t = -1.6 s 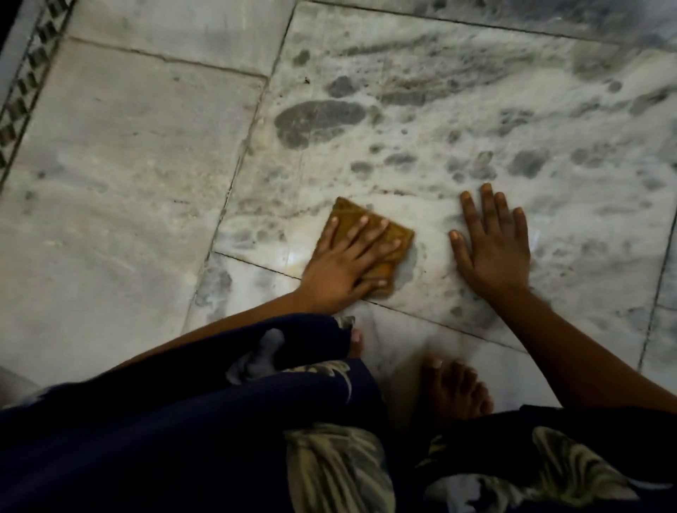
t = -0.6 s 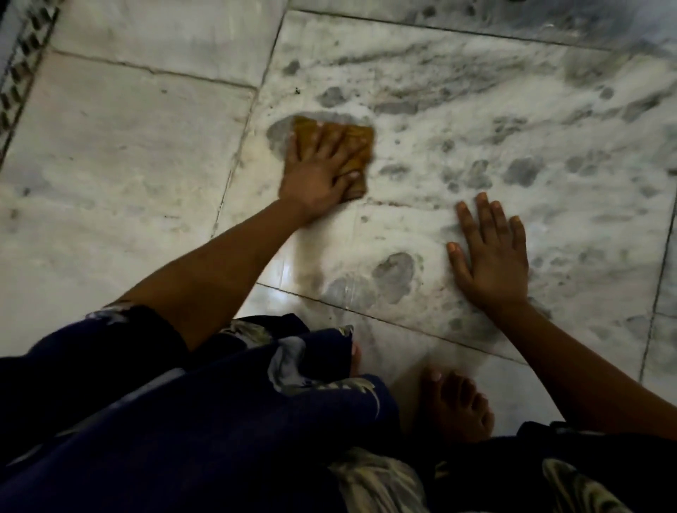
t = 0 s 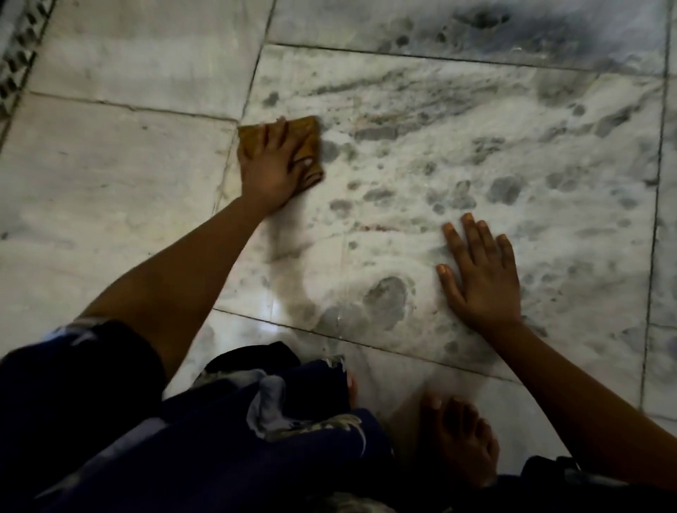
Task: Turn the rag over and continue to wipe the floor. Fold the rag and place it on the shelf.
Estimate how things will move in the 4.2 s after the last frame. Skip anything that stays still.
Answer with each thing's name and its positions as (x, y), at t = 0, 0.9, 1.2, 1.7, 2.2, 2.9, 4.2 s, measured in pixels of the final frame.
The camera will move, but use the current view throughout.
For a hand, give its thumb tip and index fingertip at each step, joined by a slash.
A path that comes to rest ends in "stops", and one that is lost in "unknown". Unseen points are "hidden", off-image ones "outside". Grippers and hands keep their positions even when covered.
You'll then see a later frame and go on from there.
mustard-brown patterned rag: (284, 154) (345, 223) (351, 180) (368, 43) hidden hidden hidden
left hand: (309, 159)/(301, 129) (345, 201)/(339, 178) (334, 147)/(340, 142) (328, 9)/(352, 17) unknown
right hand: (441, 263)/(450, 225) (437, 234)/(454, 197) (441, 184)/(458, 142) (425, 10)/outside unknown

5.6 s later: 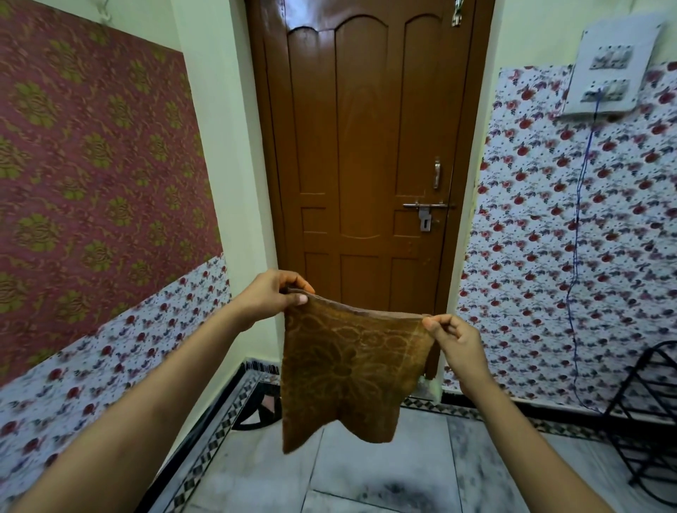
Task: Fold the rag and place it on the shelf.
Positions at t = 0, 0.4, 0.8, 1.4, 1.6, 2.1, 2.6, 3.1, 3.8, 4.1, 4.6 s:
mustard-brown patterned rag: (349, 368) (350, 366) (330, 374) (355, 377) (356, 392) (359, 377) (355, 387) (368, 414) (363, 375) (372, 376) (366, 400)
left hand: (307, 294)/(313, 294) (304, 295)/(310, 294) (300, 292)/(307, 290) (294, 281)/(304, 294) (313, 276)/(333, 280) (350, 299)/(364, 299) (322, 295)/(326, 304) (352, 313)/(343, 304) (313, 298)/(314, 293) (323, 304)/(322, 301) (360, 310)/(355, 303)
right hand: (425, 318)/(424, 324) (420, 325)/(419, 330) (399, 354)/(397, 356) (391, 327)/(387, 332) (366, 324)/(362, 327) (364, 315)/(373, 296) (376, 350)/(369, 337) (367, 326)/(367, 320) (431, 302)/(427, 306) (424, 315)/(417, 322) (379, 324)/(376, 323)

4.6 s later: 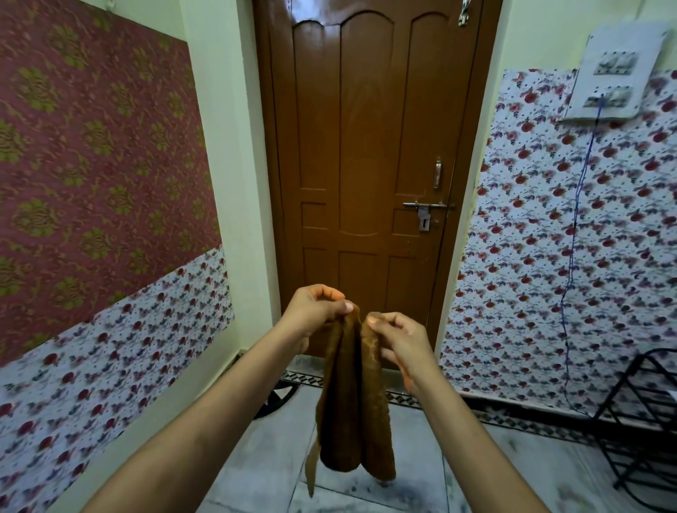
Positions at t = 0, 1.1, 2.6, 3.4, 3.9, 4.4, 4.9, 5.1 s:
mustard-brown patterned rag: (353, 393) (336, 367) (357, 340) (343, 379) (330, 396) (321, 410) (362, 435) (413, 423)
left hand: (352, 306)/(347, 299) (324, 285)/(335, 274) (377, 282)/(381, 270) (327, 336)/(329, 332) (319, 355)/(304, 356) (311, 370)/(301, 370) (339, 404)/(343, 399) (383, 390)/(385, 386)
right hand: (370, 320)/(366, 319) (350, 326)/(354, 307) (384, 349)/(361, 359) (385, 347)/(339, 354) (353, 354)/(336, 366) (337, 385)/(330, 392) (383, 424)/(382, 420) (435, 407)/(434, 407)

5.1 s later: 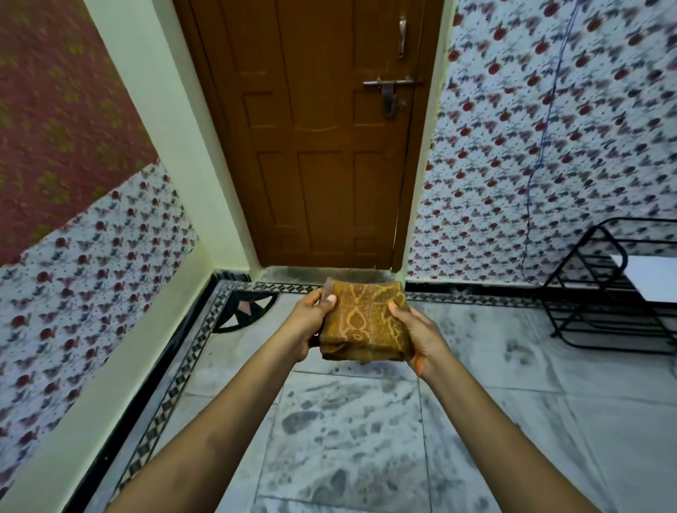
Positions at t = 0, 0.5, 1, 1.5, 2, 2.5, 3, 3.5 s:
mustard-brown patterned rag: (364, 320) (562, 256) (665, 216) outside outside outside outside (672, 272)
left hand: (332, 294)/(336, 290) (547, 247)/(526, 228) (650, 203)/(634, 188) outside outside outside outside (661, 269)/(648, 265)
right hand: (384, 304)/(384, 304) (589, 238)/(580, 241) outside outside outside outside outside outside

